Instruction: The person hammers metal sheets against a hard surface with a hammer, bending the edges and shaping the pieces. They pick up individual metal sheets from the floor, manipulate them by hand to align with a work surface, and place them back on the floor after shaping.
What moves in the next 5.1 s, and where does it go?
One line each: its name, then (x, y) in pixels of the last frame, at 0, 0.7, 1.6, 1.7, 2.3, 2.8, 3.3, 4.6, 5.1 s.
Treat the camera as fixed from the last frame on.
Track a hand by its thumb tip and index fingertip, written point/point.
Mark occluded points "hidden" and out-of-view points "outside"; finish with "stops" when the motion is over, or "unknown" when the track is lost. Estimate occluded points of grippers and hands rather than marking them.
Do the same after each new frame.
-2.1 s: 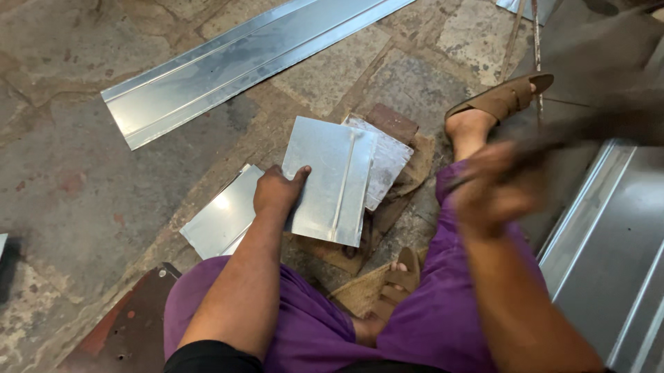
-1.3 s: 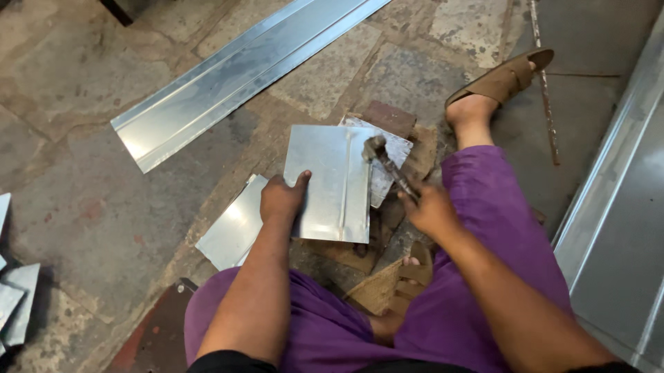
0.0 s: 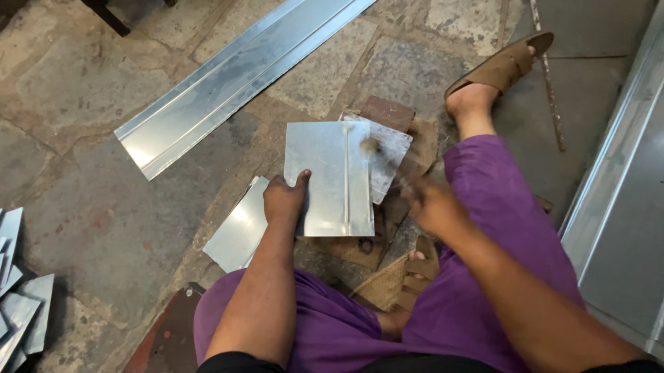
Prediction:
ball-peen hammer: (391, 169) (392, 171) (486, 70) (596, 88) (547, 63) (417, 140) (398, 178) (441, 182) (604, 145)
right hand: (403, 181)/(404, 160) (401, 195)/(401, 170) (484, 129)/(490, 119) (544, 114)/(537, 117) (512, 112)/(517, 104) (424, 176)/(434, 150) (413, 196)/(411, 176) (423, 203)/(428, 183) (551, 155)/(544, 155)

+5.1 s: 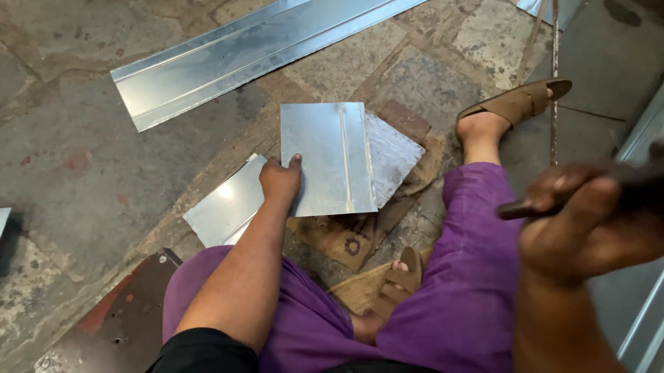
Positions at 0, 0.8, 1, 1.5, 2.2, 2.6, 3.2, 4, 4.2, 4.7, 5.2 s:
ball-peen hammer: (622, 190) (472, 194) (406, 181) (414, 192) (400, 212) (443, 174) (403, 161) (425, 140) (527, 77) (430, 126) (388, 164)
small rectangular metal sheet with a ridge: (328, 159) (327, 154) (323, 154) (321, 151) (321, 150) (335, 160) (347, 182) (348, 174) (349, 170) (346, 168) (346, 161)
left hand: (297, 155)/(285, 164) (297, 153)/(287, 161) (294, 153)/(283, 160) (293, 153)/(282, 162) (292, 152)/(280, 159) (313, 158)/(295, 158) (326, 169)/(303, 164) (325, 164)/(304, 163) (324, 162)/(304, 159) (319, 160)/(304, 157) (317, 158)/(304, 154)
right hand: (570, 189)/(560, 188) (446, 202)/(448, 200) (418, 209)/(425, 185) (415, 218)/(423, 198) (414, 241)/(416, 223) (446, 211)/(458, 191) (409, 186)/(417, 169) (422, 168)/(431, 164) (494, 135)/(495, 127) (431, 159)/(443, 156) (396, 188)/(404, 169)

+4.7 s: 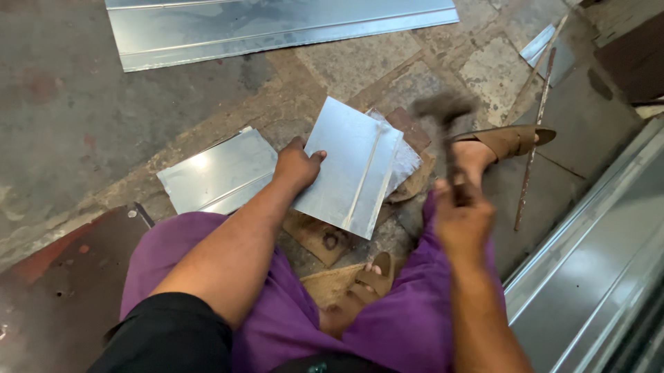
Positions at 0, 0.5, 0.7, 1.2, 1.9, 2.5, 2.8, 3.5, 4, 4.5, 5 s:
ball-peen hammer: (449, 150) (395, 175) (470, 132) (399, 167) (417, 163) (384, 179) (583, 158) (563, 152) (455, 156) (388, 219) (416, 243)
small rectangular metal sheet with a ridge: (348, 167) (348, 161) (349, 156) (348, 152) (346, 150) (340, 142) (338, 138) (332, 132) (337, 131) (333, 130) (342, 100)
left hand: (323, 152)/(307, 145) (321, 149)/(308, 141) (320, 147)/(309, 140) (326, 156)/(304, 133) (321, 152)/(304, 140) (315, 148)/(293, 135) (313, 144)/(296, 136) (307, 140)/(289, 133) (312, 137)/(289, 129) (308, 135)/(288, 127) (301, 118)/(300, 121)
right hand: (442, 181)/(452, 182) (397, 200)/(407, 183) (461, 177)/(473, 172) (407, 197)/(412, 181) (415, 196)/(431, 188) (395, 199)/(404, 185) (528, 184)/(522, 182) (499, 194)/(499, 182) (443, 198)/(459, 180) (394, 248)/(402, 235) (415, 243)/(408, 245)

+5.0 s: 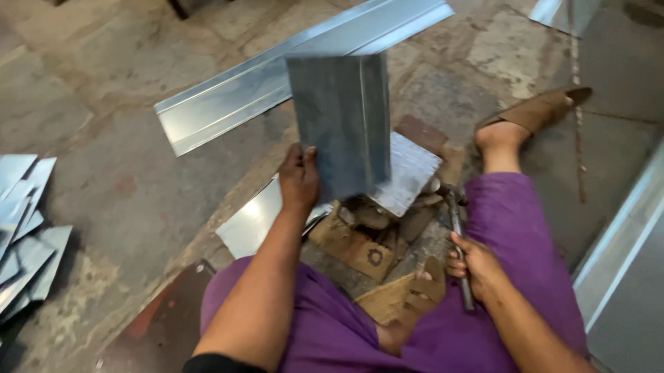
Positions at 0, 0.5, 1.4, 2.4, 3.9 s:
ball-peen hammer: (456, 236) (516, 216) (429, 123) (463, 141) (408, 162)
small rectangular metal sheet with a ridge: (340, 126) (373, 187) (365, 189) stops
left hand: (310, 152)/(311, 155) (318, 177)/(314, 181) (339, 184)/(318, 184) (342, 182)/(321, 183) (348, 181)/(320, 179)
right hand: (455, 236)/(449, 241) (499, 225)/(498, 222) (424, 142)/(434, 122) (441, 154)/(448, 151) (416, 183)/(420, 158)

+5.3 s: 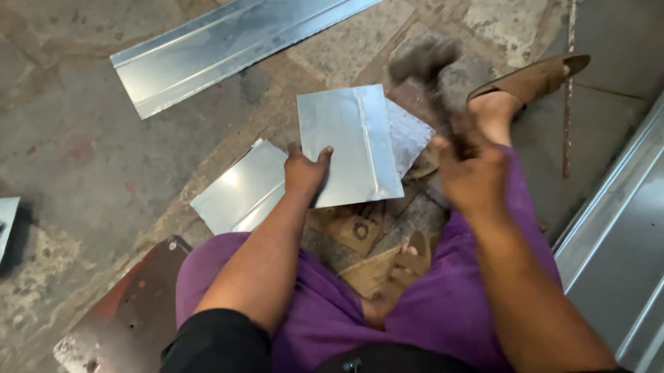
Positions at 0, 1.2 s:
ball-peen hammer: (438, 104) (393, 159)
right hand: (438, 135)/(453, 115) (406, 187)/(413, 158)

